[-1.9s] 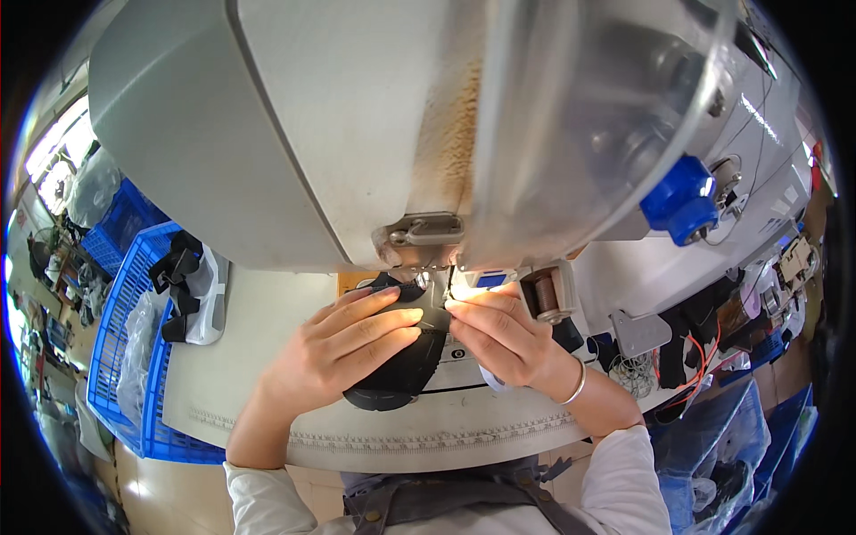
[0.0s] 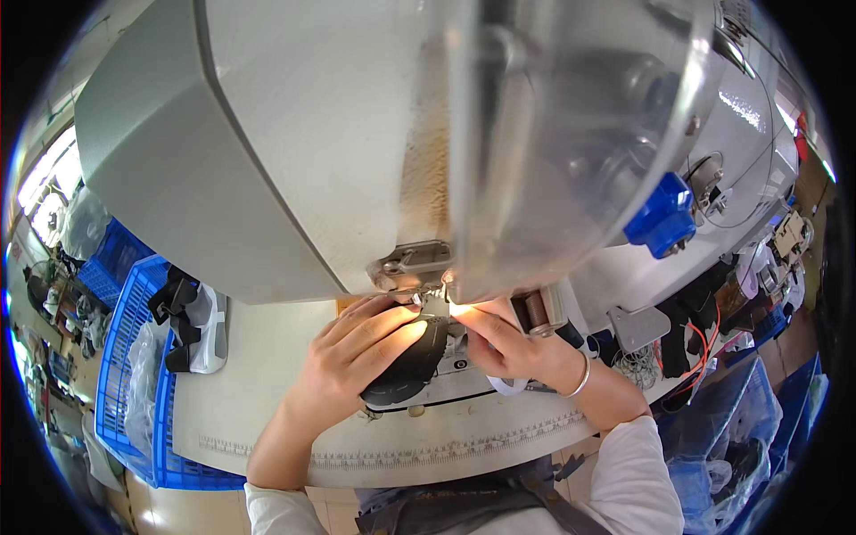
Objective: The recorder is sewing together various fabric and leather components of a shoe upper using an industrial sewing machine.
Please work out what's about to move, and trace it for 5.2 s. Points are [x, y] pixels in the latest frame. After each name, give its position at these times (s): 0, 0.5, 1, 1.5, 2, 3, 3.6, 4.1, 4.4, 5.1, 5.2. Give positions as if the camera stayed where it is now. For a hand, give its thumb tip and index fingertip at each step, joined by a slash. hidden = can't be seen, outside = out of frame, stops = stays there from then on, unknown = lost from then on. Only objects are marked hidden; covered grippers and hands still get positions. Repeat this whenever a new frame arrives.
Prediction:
black shoe upper with grey toe overlay: [412, 361] [411, 370] [373, 309] [282, 423] [390, 418] [394, 428] [416, 406] [415, 410] [413, 405] stops
left hand: [397, 360]/[418, 327] [401, 363]/[417, 332] [352, 315]/[348, 288] [274, 478]/[199, 322] [372, 420]/[350, 364] [354, 433]/[363, 398] [352, 346]/[379, 341] [350, 359]/[373, 350] [360, 337]/[377, 327] [362, 340]/[376, 326] [371, 336]/[380, 320]
right hand: [470, 335]/[474, 327] [470, 337]/[468, 321] [481, 332]/[474, 316] [533, 412]/[527, 395] [395, 442]/[384, 406] [431, 383]/[426, 387] [485, 356]/[499, 347] [472, 381]/[477, 324] [457, 365]/[443, 333] [448, 371]/[433, 326] [457, 369]/[441, 328]

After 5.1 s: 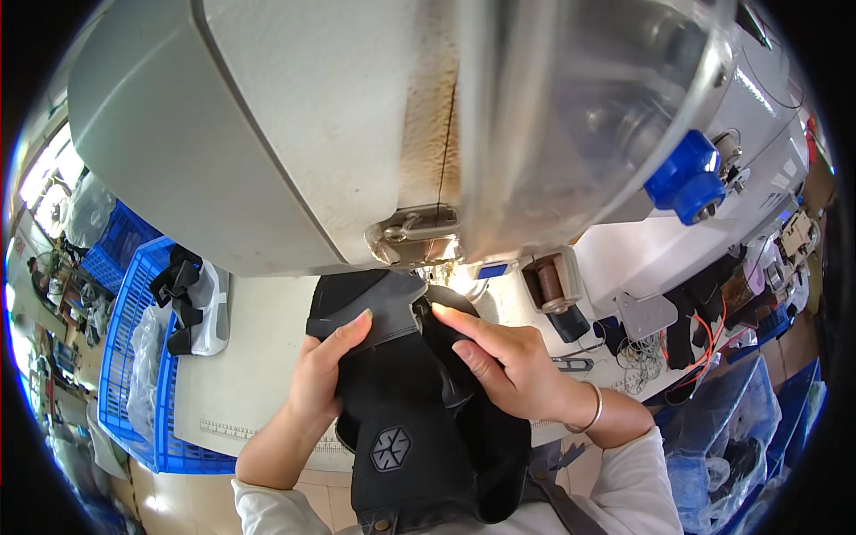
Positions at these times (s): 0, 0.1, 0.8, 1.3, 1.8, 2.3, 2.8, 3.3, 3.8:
black shoe upper with grey toe overlay: [412, 385] [415, 385] [426, 376] [431, 374] stops
left hand: [363, 319]/[378, 305] [373, 315]/[383, 299] [377, 279]/[378, 260] [373, 293]/[377, 268] [377, 282]/[376, 259] [379, 271]/[390, 268] [376, 274]/[390, 271] [381, 275]/[386, 259] [345, 317]/[315, 259]
right hand: [451, 353]/[437, 306] [460, 351]/[445, 308] [455, 319]/[456, 293] [467, 307]/[455, 288] [467, 306]/[456, 288] [465, 303]/[466, 291] [467, 304]/[474, 297] [465, 311]/[471, 300] [468, 351]/[448, 337]

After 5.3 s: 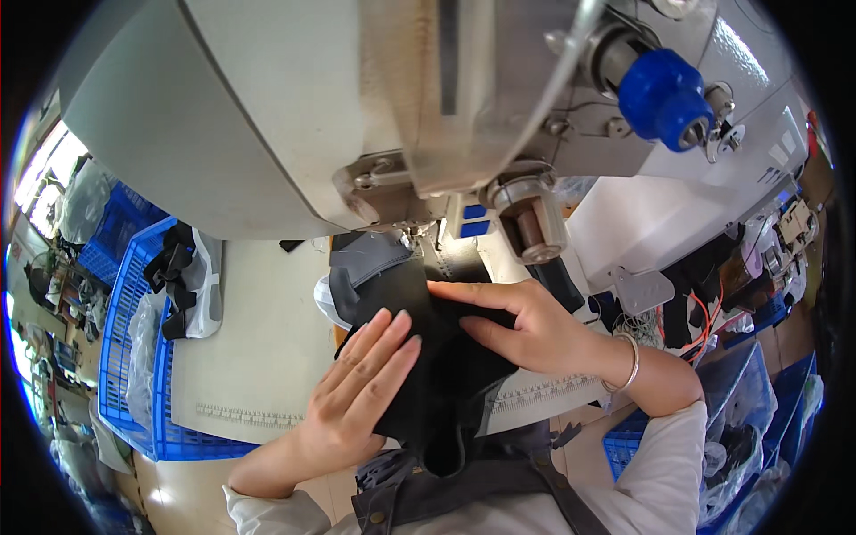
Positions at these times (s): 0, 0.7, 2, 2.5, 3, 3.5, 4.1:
black shoe upper with grey toe overlay: [431, 350] [427, 339] [427, 339] [429, 340] [444, 338] stops
left hand: [374, 406]/[407, 340] [372, 392]/[401, 350] [354, 385]/[391, 350] [350, 376]/[387, 339] [360, 378]/[403, 328] [364, 386]/[390, 329] [392, 371]/[411, 338]
right hand: [472, 332]/[440, 289] [474, 332]/[444, 275] [473, 334]/[449, 281] [471, 325]/[449, 273] [486, 312]/[445, 291] [492, 298]/[444, 281] [492, 292]/[466, 271]

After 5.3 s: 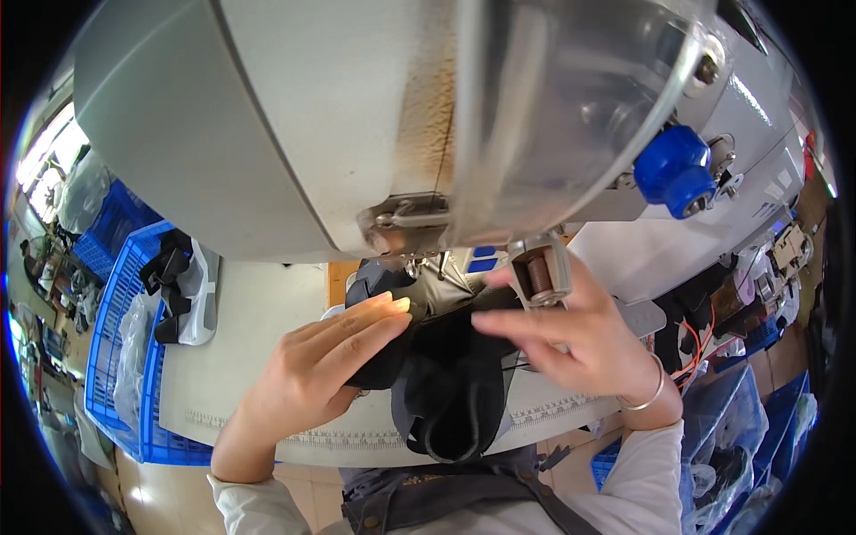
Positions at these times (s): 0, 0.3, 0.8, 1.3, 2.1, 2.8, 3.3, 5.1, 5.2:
black shoe upper with grey toe overlay: [439, 348] [422, 343] [431, 344] [429, 345] [428, 344] [424, 340] [419, 344] [428, 347] [426, 345]
left hand: [354, 362]/[401, 317] [381, 356]/[398, 308] [357, 375]/[409, 331] [367, 371]/[403, 338] [368, 349]/[402, 319] [385, 326]/[397, 285] [375, 326]/[398, 292] [378, 332]/[396, 305] [378, 329]/[398, 302]
right hand: [506, 334]/[480, 313] [470, 358]/[457, 343] [468, 358]/[464, 348] [467, 340]/[469, 328] [466, 332]/[462, 319] [475, 329]/[464, 319] [460, 338]/[451, 324] [466, 330]/[463, 321] [468, 328]/[462, 317]

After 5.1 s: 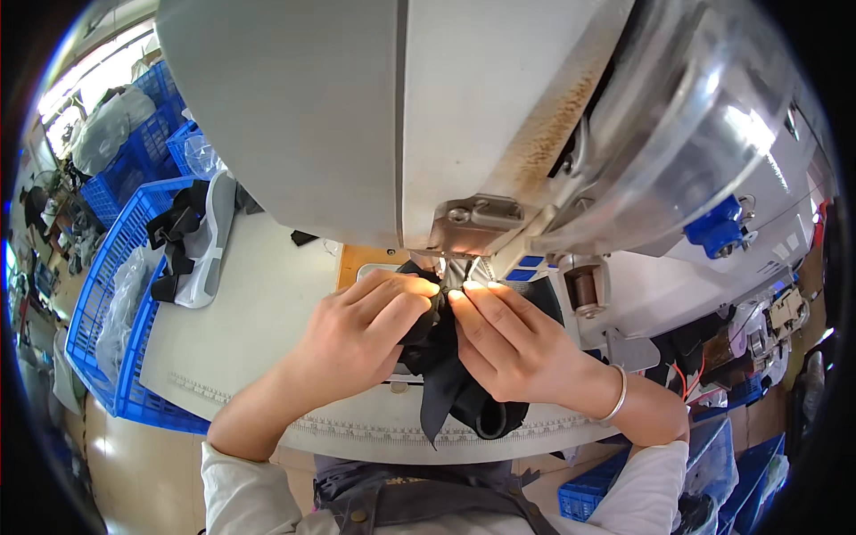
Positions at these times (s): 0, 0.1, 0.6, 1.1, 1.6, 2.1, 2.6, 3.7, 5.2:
black shoe upper with grey toe overlay: [439, 348] [437, 346] [467, 348] [464, 347] [456, 352] [468, 349] [478, 349] [470, 350] [376, 391]
left hand: [391, 326]/[416, 301] [391, 323]/[420, 299] [420, 333]/[435, 309] [410, 324]/[429, 298] [396, 325]/[419, 293] [405, 320]/[423, 291] [411, 321]/[435, 300] [396, 319]/[419, 289] [317, 458]/[298, 460]
right hand: [476, 337]/[475, 328] [479, 335]/[475, 324] [498, 325]/[503, 317] [497, 328]/[492, 317] [489, 329]/[485, 315] [494, 318]/[494, 309] [502, 317]/[501, 309] [491, 319]/[498, 313] [403, 451]/[402, 389]

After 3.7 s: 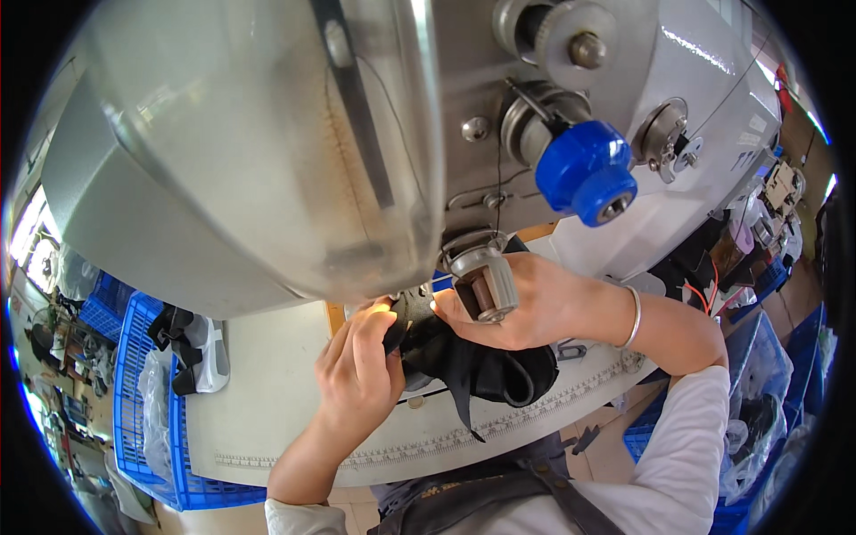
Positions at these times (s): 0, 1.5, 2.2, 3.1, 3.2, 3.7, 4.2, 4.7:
black shoe upper with grey toe overlay: [452, 354] [374, 420] [397, 426] [159, 251] [157, 213] [210, 204] stops
black shoe upper with grey and white lining: [194, 349] [194, 349] [194, 349] [194, 349] [194, 349] [194, 349] [194, 349] [200, 366]
left hand: [380, 346]/[384, 315] [344, 492]/[325, 499] [383, 487]/[369, 460] [143, 258]/[128, 251] [165, 231]/[147, 220] [200, 211]/[187, 198] [209, 254]/[176, 237] [177, 344]/[173, 347]
right hand: [466, 316]/[471, 309] [420, 465]/[401, 410] [411, 463]/[407, 442] [464, 426]/[456, 421] [469, 430]/[463, 423] [477, 421]/[471, 419] [472, 417]/[467, 417] [478, 427]/[471, 423]

